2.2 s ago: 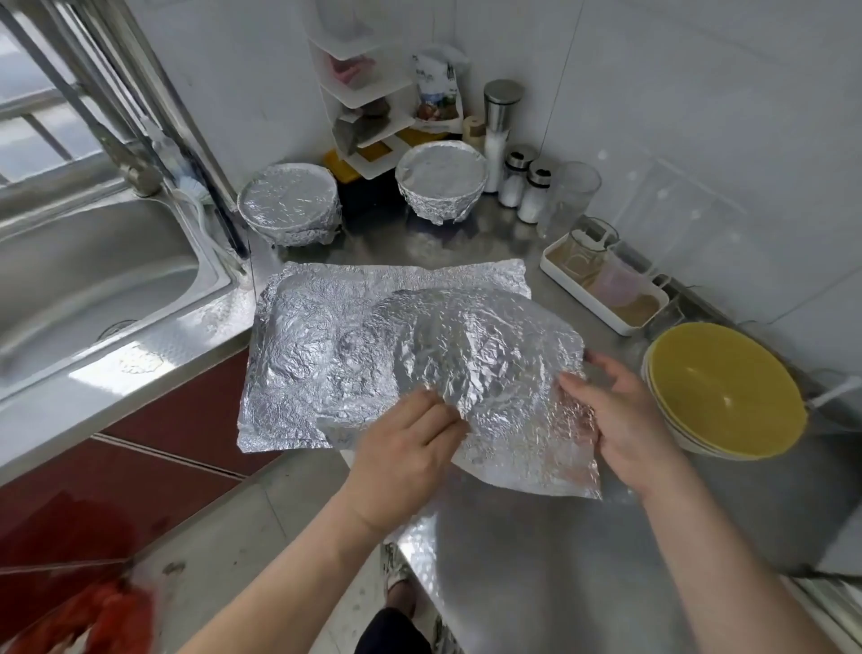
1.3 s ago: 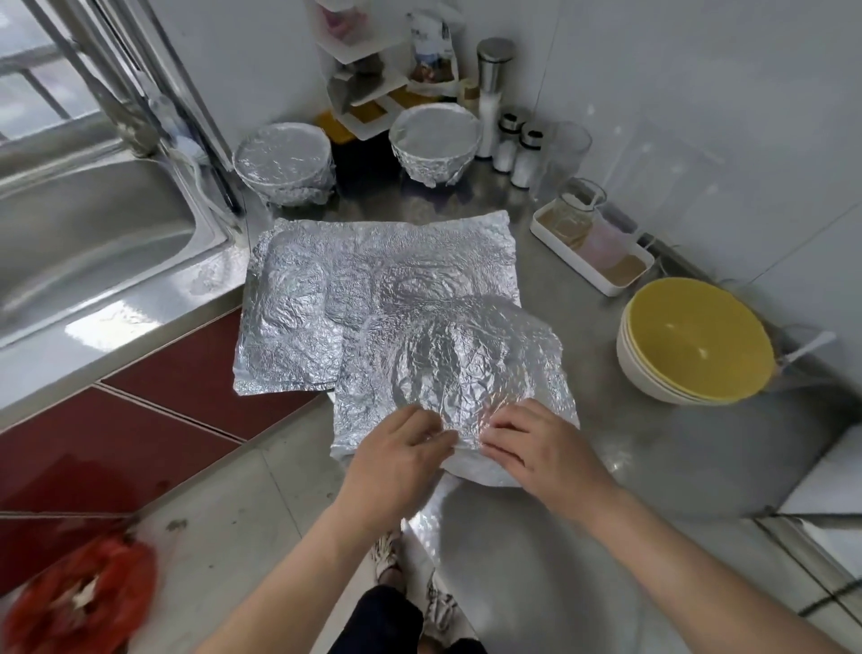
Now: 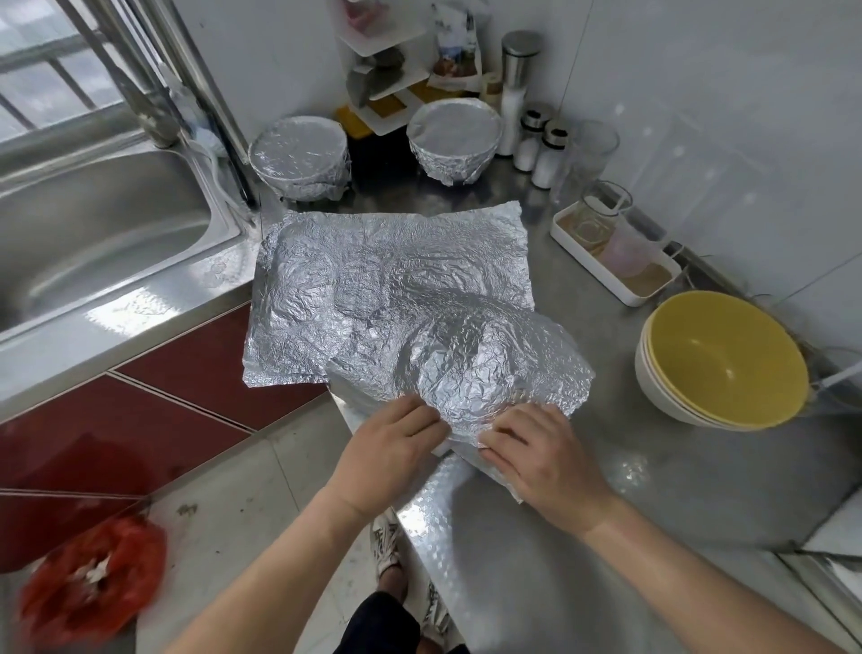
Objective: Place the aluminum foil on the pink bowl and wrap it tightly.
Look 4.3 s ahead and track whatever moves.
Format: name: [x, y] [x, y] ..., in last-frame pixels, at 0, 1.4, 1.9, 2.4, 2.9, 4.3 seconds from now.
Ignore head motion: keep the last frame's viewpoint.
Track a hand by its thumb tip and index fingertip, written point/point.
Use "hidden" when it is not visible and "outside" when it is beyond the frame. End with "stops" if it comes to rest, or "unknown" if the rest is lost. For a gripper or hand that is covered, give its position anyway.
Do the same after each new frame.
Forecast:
bowl covered with a crinkled aluminum foil sheet: [466, 369] [477, 366] [474, 371] [474, 373] [476, 376] [478, 395]
left hand: [441, 419]/[442, 429] [437, 450]/[448, 438] [414, 431]/[428, 422] [439, 449]/[449, 442] [436, 423]/[440, 433] [435, 463]/[448, 451]
right hand: [481, 438]/[486, 438] [468, 446]/[474, 440] [444, 445]/[446, 440] [464, 449]/[467, 442] [473, 438]/[471, 459] [457, 471]/[461, 465]

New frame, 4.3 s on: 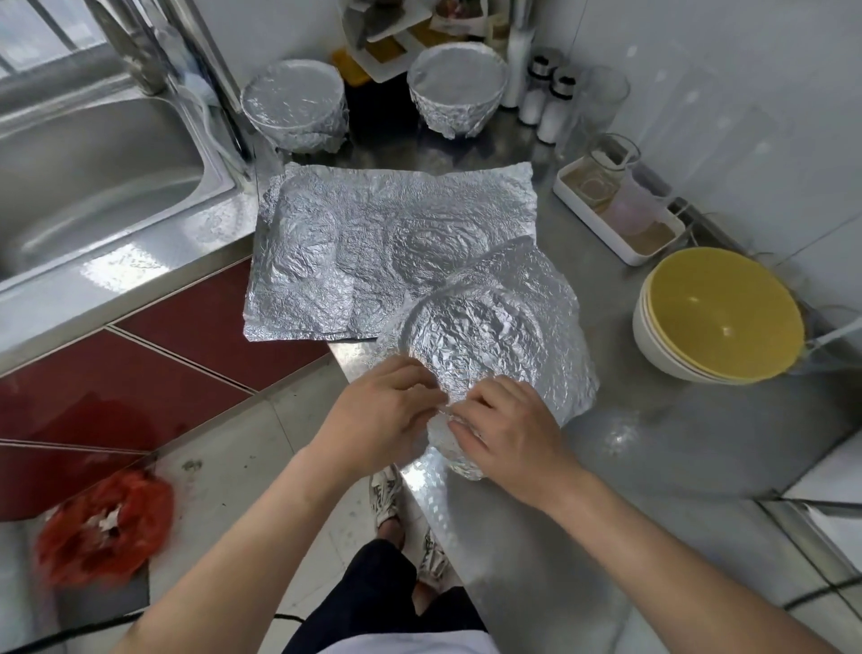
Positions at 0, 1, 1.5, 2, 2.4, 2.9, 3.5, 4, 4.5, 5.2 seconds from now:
left hand: [432, 411]/[445, 400] [425, 420]/[433, 410] [405, 395]/[424, 386] [418, 415]/[438, 408] [404, 395]/[425, 383] [420, 405]/[425, 399] [406, 410]/[419, 392] [406, 401]/[418, 398] [406, 406]/[416, 400] [426, 406]/[428, 406]
right hand: [454, 418]/[457, 414] [455, 426]/[462, 423] [442, 410]/[438, 412] [474, 425]/[465, 418] [446, 408]/[438, 409] [465, 422]/[465, 419] [414, 409]/[417, 405] [459, 419]/[454, 417] [422, 417]/[425, 409] [444, 410]/[445, 418]

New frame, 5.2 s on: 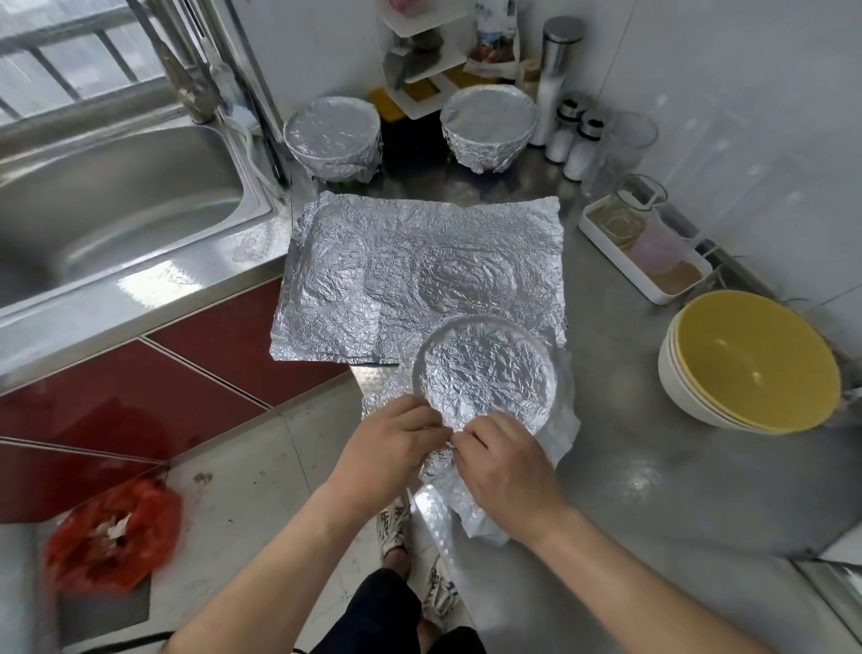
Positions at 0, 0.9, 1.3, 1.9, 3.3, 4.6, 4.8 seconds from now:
left hand: [447, 437]/[449, 436] [428, 437]/[441, 436] [434, 441]/[445, 426] [425, 431]/[439, 429] [444, 447]/[455, 445] [490, 470]/[484, 445] [502, 442]/[490, 444]
right hand: [464, 442]/[465, 450] [465, 448]/[462, 453] [460, 446]/[462, 439] [462, 449]/[461, 459] [489, 454]/[485, 462] [548, 410]/[538, 425] [553, 399]/[549, 414]

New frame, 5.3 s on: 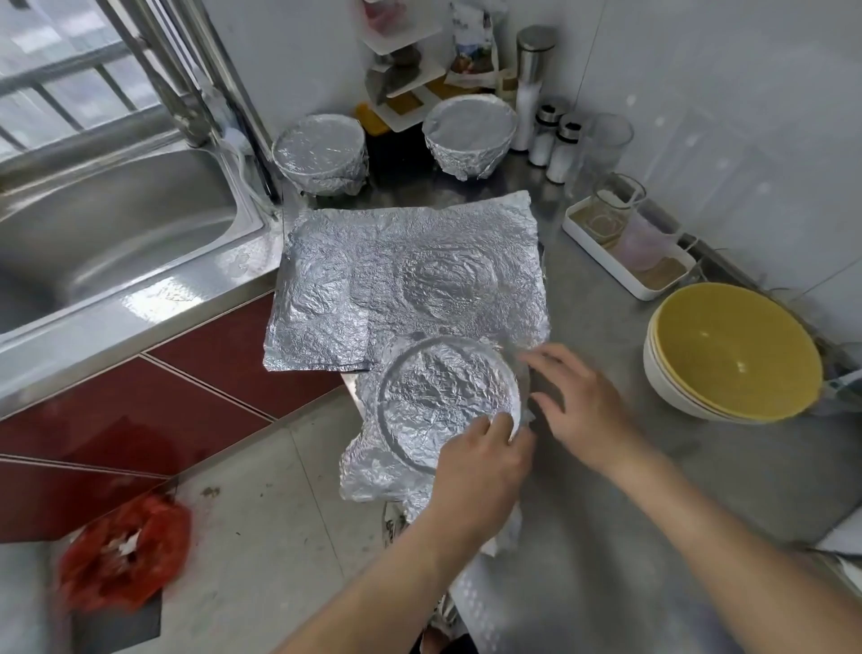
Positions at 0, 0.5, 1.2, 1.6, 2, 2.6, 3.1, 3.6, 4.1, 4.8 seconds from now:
bowl covered with a crinkled aluminum foil sheet: [446, 407] [458, 407] [460, 406] [457, 403] [461, 410] [460, 424] [462, 427] [465, 429] [459, 434] [462, 437]
left hand: [504, 466]/[512, 456] [509, 394]/[495, 360] [531, 403]/[514, 356] [511, 386]/[493, 337] [424, 383]/[404, 340] [431, 376]/[430, 343] [436, 381]/[435, 344] [442, 383]/[444, 345] [452, 388]/[447, 344] [457, 391]/[443, 350]
right hand: [541, 394]/[520, 357] [537, 406]/[527, 379] [538, 387]/[524, 409] [529, 375]/[537, 357] [525, 390]/[518, 376] [510, 380]/[516, 353] [500, 358]/[500, 346] [495, 361]/[488, 354] [513, 372]/[502, 385] [500, 373]/[485, 377]

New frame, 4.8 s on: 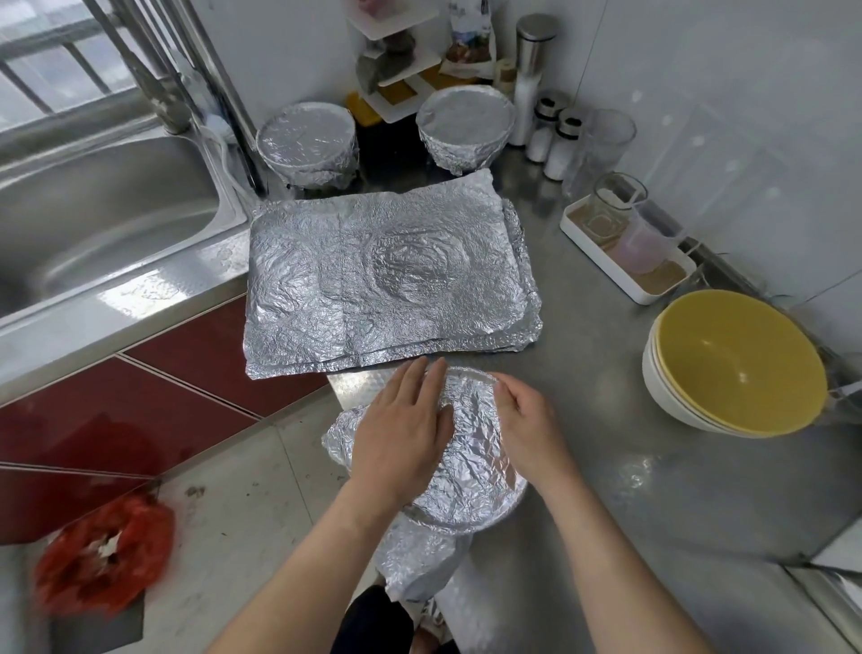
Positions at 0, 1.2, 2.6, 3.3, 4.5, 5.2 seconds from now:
bowl covered with a crinkled aluminum foil sheet: [455, 449] [443, 447] [437, 436] [438, 432] [441, 435] [447, 444]
left hand: [450, 401]/[436, 357] [437, 408]/[428, 359] [446, 417]/[439, 365] [439, 409]/[426, 363] [446, 431]/[427, 380] [400, 398]/[404, 362]
right hand: [496, 382]/[480, 386] [502, 376]/[485, 393] [500, 394]/[497, 372] [488, 367]/[484, 398] [465, 396]/[485, 351] [485, 373]/[482, 380]

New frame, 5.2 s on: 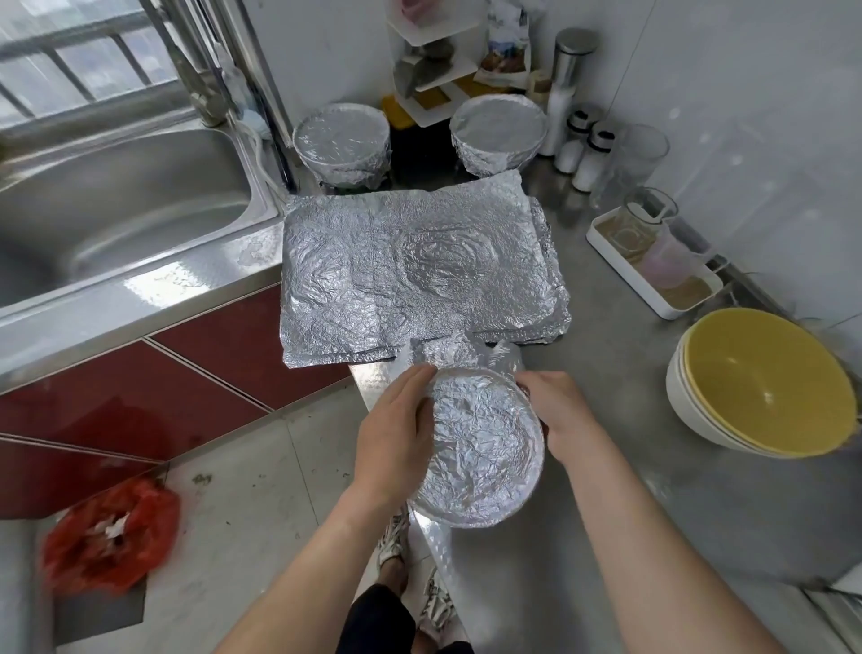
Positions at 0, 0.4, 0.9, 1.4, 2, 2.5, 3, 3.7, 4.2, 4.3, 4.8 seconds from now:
bowl covered with a crinkled aluminum foil sheet: [470, 445] [475, 456] [475, 458] [472, 460] [456, 455] [462, 459] [470, 459] [463, 462] [457, 471] [458, 471] [459, 478]
left hand: [427, 397]/[432, 362] [435, 406]/[444, 374] [440, 408]/[447, 377] [445, 403]/[450, 369] [418, 402]/[418, 363] [436, 410]/[427, 365] [454, 403]/[451, 359] [471, 355]/[451, 358] [494, 362]/[463, 397] [496, 361]/[463, 396] [491, 367]/[472, 393]
right hand: [509, 378]/[506, 385] [504, 390]/[501, 381] [495, 369]/[497, 398] [495, 374]/[493, 368] [506, 398]/[510, 389] [500, 390]/[502, 420] [504, 391]/[537, 352] [524, 389]/[528, 377] [497, 400]/[487, 399] [496, 399]/[488, 398] [473, 406]/[496, 358]

